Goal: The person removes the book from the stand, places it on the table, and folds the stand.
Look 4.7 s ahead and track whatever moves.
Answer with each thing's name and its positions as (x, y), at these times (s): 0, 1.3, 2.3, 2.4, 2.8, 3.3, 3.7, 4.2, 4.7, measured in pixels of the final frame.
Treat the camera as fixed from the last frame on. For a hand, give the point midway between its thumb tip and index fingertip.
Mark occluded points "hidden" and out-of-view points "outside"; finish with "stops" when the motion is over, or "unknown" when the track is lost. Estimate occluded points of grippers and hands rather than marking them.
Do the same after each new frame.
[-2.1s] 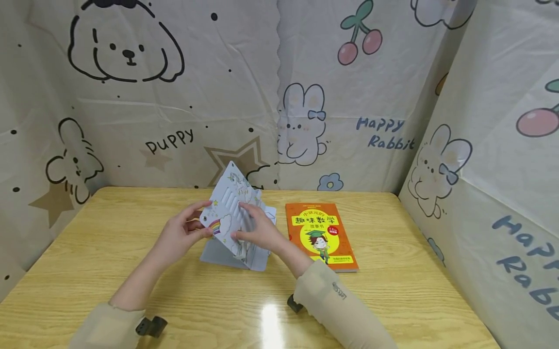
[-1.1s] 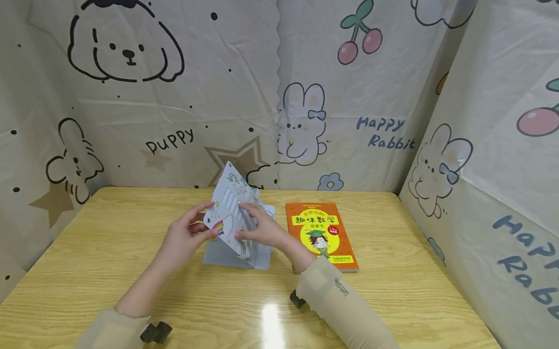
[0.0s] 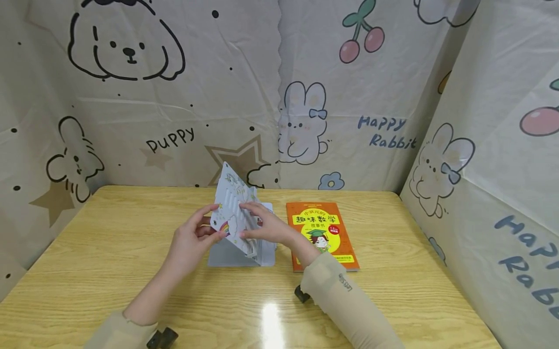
light blue unicorn book stand: (233, 215) (233, 211) (238, 209) (239, 209) (242, 209) (247, 210) (252, 214) (256, 219) (257, 219)
left hand: (224, 219) (219, 216) (227, 213) (229, 212) (235, 211) (243, 211) (248, 213) (253, 215) (253, 215)

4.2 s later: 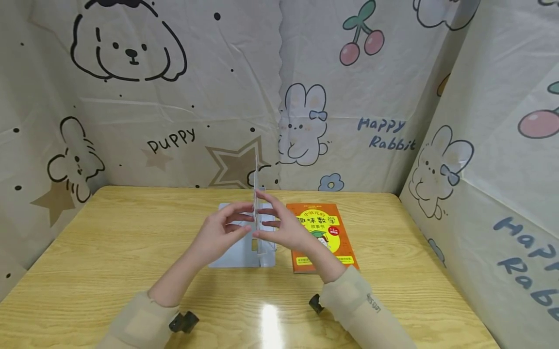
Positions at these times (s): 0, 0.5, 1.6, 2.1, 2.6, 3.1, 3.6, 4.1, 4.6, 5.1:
left hand: (254, 215) (254, 215) (233, 209) (234, 212) (231, 215) (234, 220) (234, 221) (237, 224) (238, 226) (240, 228)

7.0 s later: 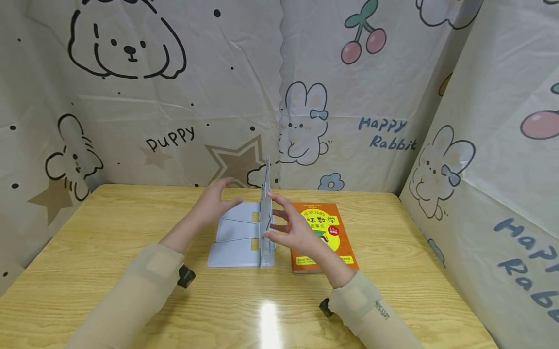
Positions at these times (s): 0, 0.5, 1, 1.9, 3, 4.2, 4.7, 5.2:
light blue unicorn book stand: (264, 219) (263, 219) (263, 218) (260, 219) (242, 214) (228, 221) (225, 225) (224, 228)
left hand: (239, 188) (250, 169) (269, 167) (268, 170) (236, 175) (205, 194) (200, 201) (198, 209)
right hand: (267, 211) (266, 211) (265, 211) (267, 211) (267, 216) (262, 220) stops

